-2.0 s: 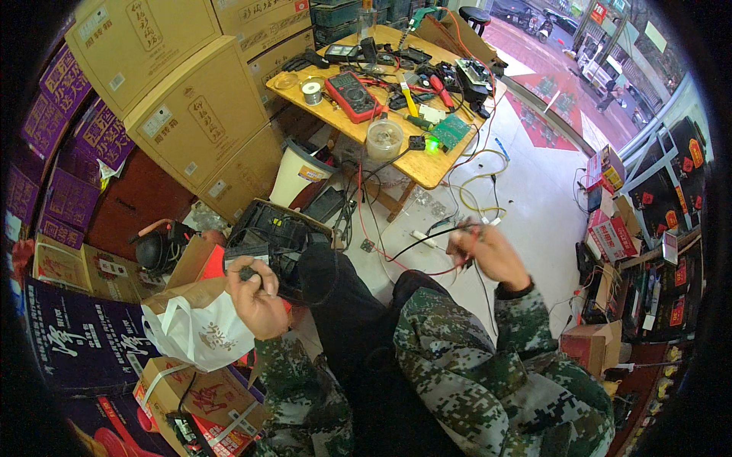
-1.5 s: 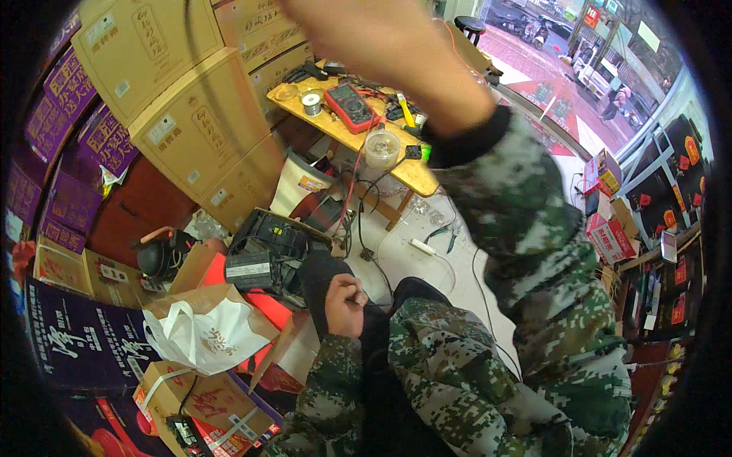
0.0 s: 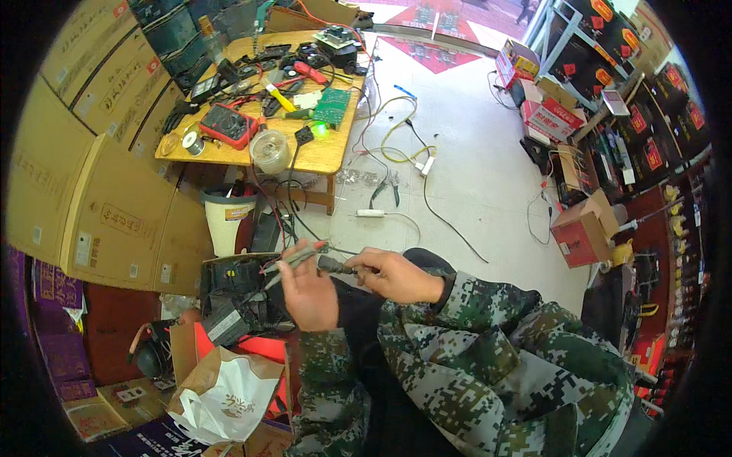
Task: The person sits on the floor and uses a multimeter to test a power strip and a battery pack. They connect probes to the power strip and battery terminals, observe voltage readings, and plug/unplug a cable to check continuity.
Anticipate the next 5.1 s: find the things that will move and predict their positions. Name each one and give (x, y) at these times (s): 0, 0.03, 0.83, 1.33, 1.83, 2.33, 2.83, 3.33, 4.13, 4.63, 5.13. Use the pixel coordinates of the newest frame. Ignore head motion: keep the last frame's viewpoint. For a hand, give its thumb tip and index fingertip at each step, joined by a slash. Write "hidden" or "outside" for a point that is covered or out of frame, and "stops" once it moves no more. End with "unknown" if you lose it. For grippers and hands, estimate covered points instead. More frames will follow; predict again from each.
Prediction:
black charger output cable with plug: (334, 266) (335, 263) (409, 241) (418, 241) (435, 239) (431, 241) (430, 206) (449, 195) (466, 220) (456, 200) (504, 193)
green circuit board: (331, 109) (331, 109) (331, 109) (331, 109) (331, 109) (331, 109) (331, 109) (342, 77) (395, 177) (407, 165) (426, 145)
grey test probe with red lead: (297, 256) (292, 255) (293, 308) (327, 305) (339, 288) (299, 257) (261, 106) (316, 64) (391, 129) (395, 151) (416, 152)
grey test probe with black lead: (295, 264) (290, 263) (289, 303) (323, 308) (335, 291) (297, 261) (257, 109) (312, 65) (387, 130) (391, 150) (412, 151)
left hand: (276, 267)/(290, 248) (273, 266)/(286, 247) (268, 290)/(278, 300) (309, 289)/(315, 280) (320, 264)/(342, 262) (275, 228)/(292, 218) (250, 84)/(265, 73) (327, 24)/(346, 27) (408, 97)/(418, 100) (403, 129)/(411, 130) (419, 128)/(425, 129)
right hand: (362, 279)/(348, 264) (365, 277)/(352, 263) (442, 192)/(434, 193) (472, 177)/(459, 182) (510, 168)/(489, 169) (510, 177)/(487, 180) (514, 185)/(493, 185) (528, 197)/(512, 193) (544, 225)/(531, 223) (524, 196)/(513, 199) (564, 193)/(557, 196)

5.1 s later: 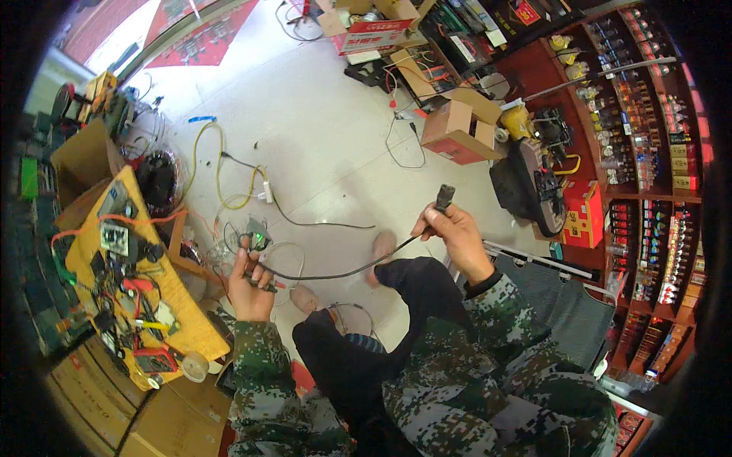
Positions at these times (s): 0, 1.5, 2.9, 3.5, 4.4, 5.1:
black charger output cable with plug: (360, 270) (319, 19) (337, 33) (342, 42) (309, 51) (342, 87)
green circuit board: (258, 238) (269, 84) (289, 86) (319, 104) (306, 122) (309, 135)
grey test probe with red lead: (258, 278) (318, 265) (342, 302) (341, 297) (349, 297) (359, 289)
grey test probe with black lead: (255, 281) (319, 268) (342, 306) (341, 300) (348, 300) (361, 293)
left hand: (239, 252)/(244, 238) (293, 258)/(292, 253) (318, 305)/(317, 298) (316, 297)/(317, 294) (324, 300)/(324, 293) (338, 299)/(339, 292)
right hand: (431, 211)/(423, 217) outside outside outside (325, 11)/(323, 13) (390, 81)/(387, 85)

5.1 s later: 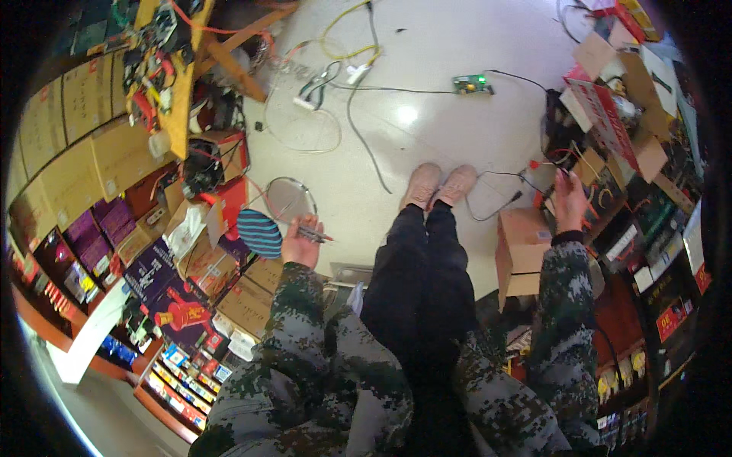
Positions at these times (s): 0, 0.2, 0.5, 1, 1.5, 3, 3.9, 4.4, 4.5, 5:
black charger output cable with plug: (547, 109) (535, 114) (530, 127) (530, 146) (534, 138) (512, 125) (546, 194) (553, 149) (549, 144) (546, 156)
red multimeter: (144, 111) (144, 111) (144, 111) (144, 111) (144, 111) (127, 200) (469, 224) (550, 204) (559, 211) (541, 214)
grey test probe with red lead: (311, 234) (321, 235) (332, 245) (263, 275) (116, 274) hidden (421, 230) (506, 191) hidden hidden
grey test probe with black lead: (309, 238) (319, 238) (331, 248) (262, 278) (117, 277) hidden (418, 229) (505, 189) hidden hidden
left hand: (292, 220)/(299, 217) (306, 225)/(313, 221) (316, 235)/(324, 231) (247, 271)/(256, 268) (106, 273)/(110, 274) (135, 209)/(142, 209) (437, 244)/(430, 223) (509, 218)/(506, 198) (514, 215)/(512, 190) (494, 220)/(503, 174)
right hand: (573, 174)/(567, 169) (563, 182)/(558, 179) (558, 192)/(554, 187) (554, 201)/(548, 196) (554, 193)/(558, 186) (534, 188)/(528, 179) (526, 212)/(524, 210) (526, 181)/(526, 179) (522, 170)/(522, 168) (506, 181)/(506, 175)

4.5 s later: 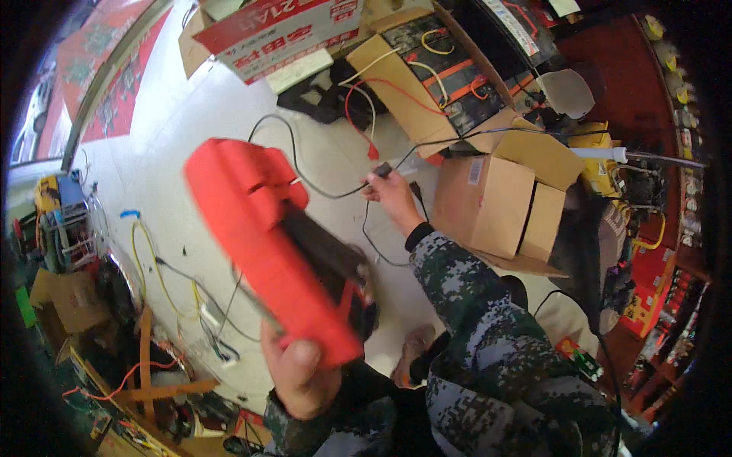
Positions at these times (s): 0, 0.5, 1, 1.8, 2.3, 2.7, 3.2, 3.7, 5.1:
black charger output cable with plug: (293, 143) (313, 151) stops
red multimeter: (274, 251) (275, 320) (382, 297) (402, 230) (358, 218) (353, 220) (377, 192) (367, 209) (400, 187)
grey test probe with red lead: hidden hidden hidden hidden (322, 240) (325, 250) (364, 217) (355, 235) (378, 249)
grey test probe with black lead: hidden hidden hidden (355, 257) (318, 243) (319, 253) (361, 218) (350, 236) (370, 248)
thin black power cord with plug: (365, 226) (365, 226) (365, 226) (365, 226) (365, 226) (422, 238) (448, 241) (414, 170) (424, 230)
left hand: (294, 349)/(294, 286) (268, 406)/(241, 312) (347, 380)/(305, 310) (374, 282)/(368, 242) (347, 260)/(336, 226) (352, 253)/(340, 243) (390, 223)/(367, 217) (382, 237)/(363, 228) (361, 228)/(377, 229)
right hand: (370, 174)/(370, 172) (388, 198)/(383, 193) (450, 195)/(455, 188) (433, 231)/(437, 226) (394, 220)/(387, 197) (428, 198)/(430, 184) (440, 213)/(446, 191) (403, 183)/(393, 180) (403, 256)/(398, 238)

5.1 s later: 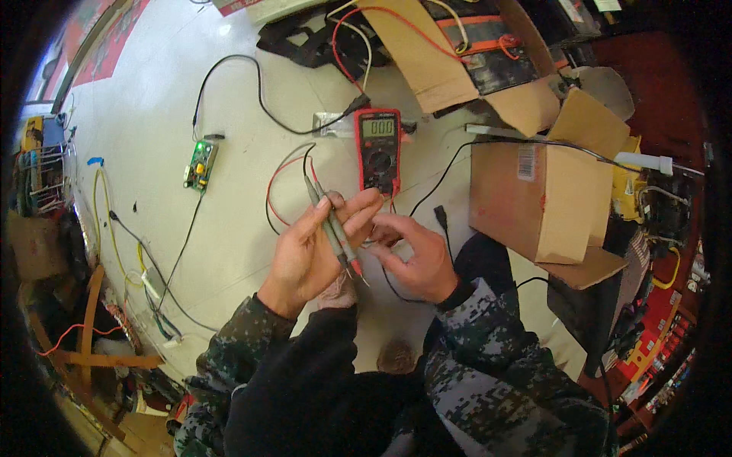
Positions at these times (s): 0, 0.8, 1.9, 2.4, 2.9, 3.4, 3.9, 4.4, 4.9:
grey test probe with red lead: (340, 233) (424, 166) (592, 114) (474, 96) (472, 88) (475, 88) (476, 88) (489, 96) (489, 94)
grey test probe with black lead: (327, 228) (407, 159) outside (292, 30) (312, 33) (311, 37) (316, 38) (343, 18) outside
left hand: (320, 198)/(342, 201) (361, 152)/(388, 194) (96, 26)/outside (284, 56)/(290, 58) (302, 61)/(306, 61) (303, 65)/(306, 65) (308, 65)/(311, 66) (329, 36)/(334, 34) (395, 2)/(395, 7)
right hand: (378, 250)/(373, 222) (402, 167)/(408, 148) (598, 122)/(596, 94) (484, 106)/(483, 111) (482, 99)/(483, 95) (486, 104)/(488, 94) (486, 104)/(492, 87) (497, 138)/(514, 111) (387, 268)/(386, 244)

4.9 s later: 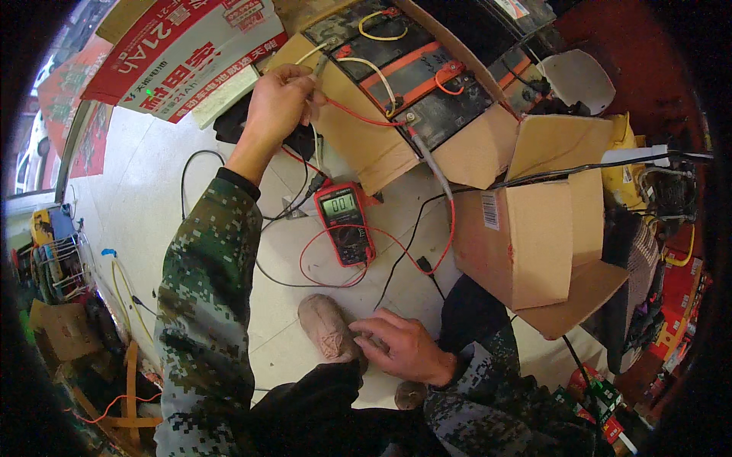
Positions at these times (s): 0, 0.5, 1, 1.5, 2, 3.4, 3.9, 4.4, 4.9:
red battery connector with red and white wires: (325, 181) (325, 181) (325, 181) (325, 181) (325, 181) (325, 181) (325, 181) (325, 181) (319, 166)
left hand: (312, 77)/(317, 78) (312, 69)/(316, 67) (313, 66)/(318, 66) (260, 80)/(262, 81) (197, 210)/(207, 205) (282, 322)/(282, 320) (275, 285)/(276, 283) (279, 208)/(278, 208) (301, 150)/(304, 158)
right hand: (361, 342)/(355, 323) (367, 336)/(362, 320) (366, 337)/(360, 321) (366, 338)/(362, 322) (423, 277)/(434, 259) (411, 302)/(417, 286) (400, 311)/(406, 303) (406, 304)/(411, 292) (403, 308)/(406, 298)

